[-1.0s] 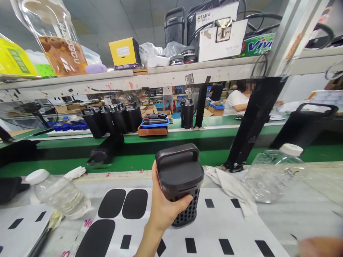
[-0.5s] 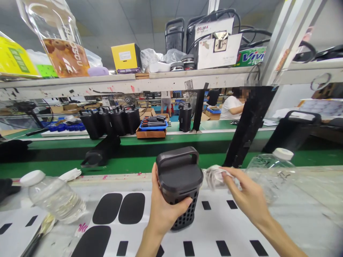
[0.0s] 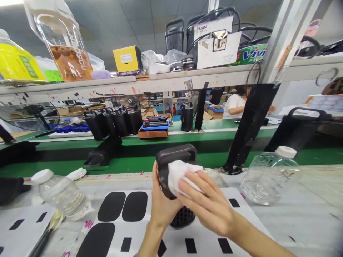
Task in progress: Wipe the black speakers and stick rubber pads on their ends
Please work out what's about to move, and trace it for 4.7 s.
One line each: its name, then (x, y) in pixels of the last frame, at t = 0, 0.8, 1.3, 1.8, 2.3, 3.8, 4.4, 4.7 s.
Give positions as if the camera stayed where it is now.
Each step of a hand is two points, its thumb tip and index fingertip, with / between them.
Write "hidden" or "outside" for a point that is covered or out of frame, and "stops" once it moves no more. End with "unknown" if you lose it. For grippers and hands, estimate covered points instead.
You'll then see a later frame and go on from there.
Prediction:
black speaker with handle: (177, 186) (195, 197) (193, 191) (196, 185) (174, 186) (165, 188) (159, 189) (161, 189)
white wiping cloth: (182, 176) (199, 153) (201, 149) (239, 184) (209, 203) (189, 219) (209, 219) (212, 192)
left hand: (187, 189)/(157, 160) (199, 215)/(174, 159) (198, 201)/(174, 171) (198, 200)/(174, 170) (182, 192)/(150, 168) (175, 203)/(139, 180) (163, 185)/(134, 168) (167, 188)/(135, 168)
right hand: (192, 197)/(178, 189) (201, 150)/(209, 173) (208, 158)/(194, 141) (237, 220)/(222, 207) (212, 208)/(206, 194) (188, 235)/(181, 227) (212, 226)/(203, 209) (213, 183)/(209, 175)

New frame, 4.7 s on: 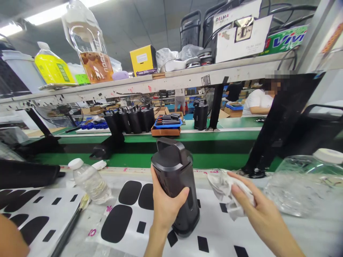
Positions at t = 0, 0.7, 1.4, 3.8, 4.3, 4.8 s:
black speaker with handle: (176, 185) (161, 184) (192, 190) hidden (186, 172) (191, 157)
white wiping cloth: (230, 193) (192, 203) (234, 208) stops
left hand: (183, 184)/(151, 163) (151, 172)/(133, 168) (202, 207)/(198, 197) unknown
right hand: (233, 184)/(227, 175) (200, 215)/(183, 205) (224, 158)/(217, 168) unknown

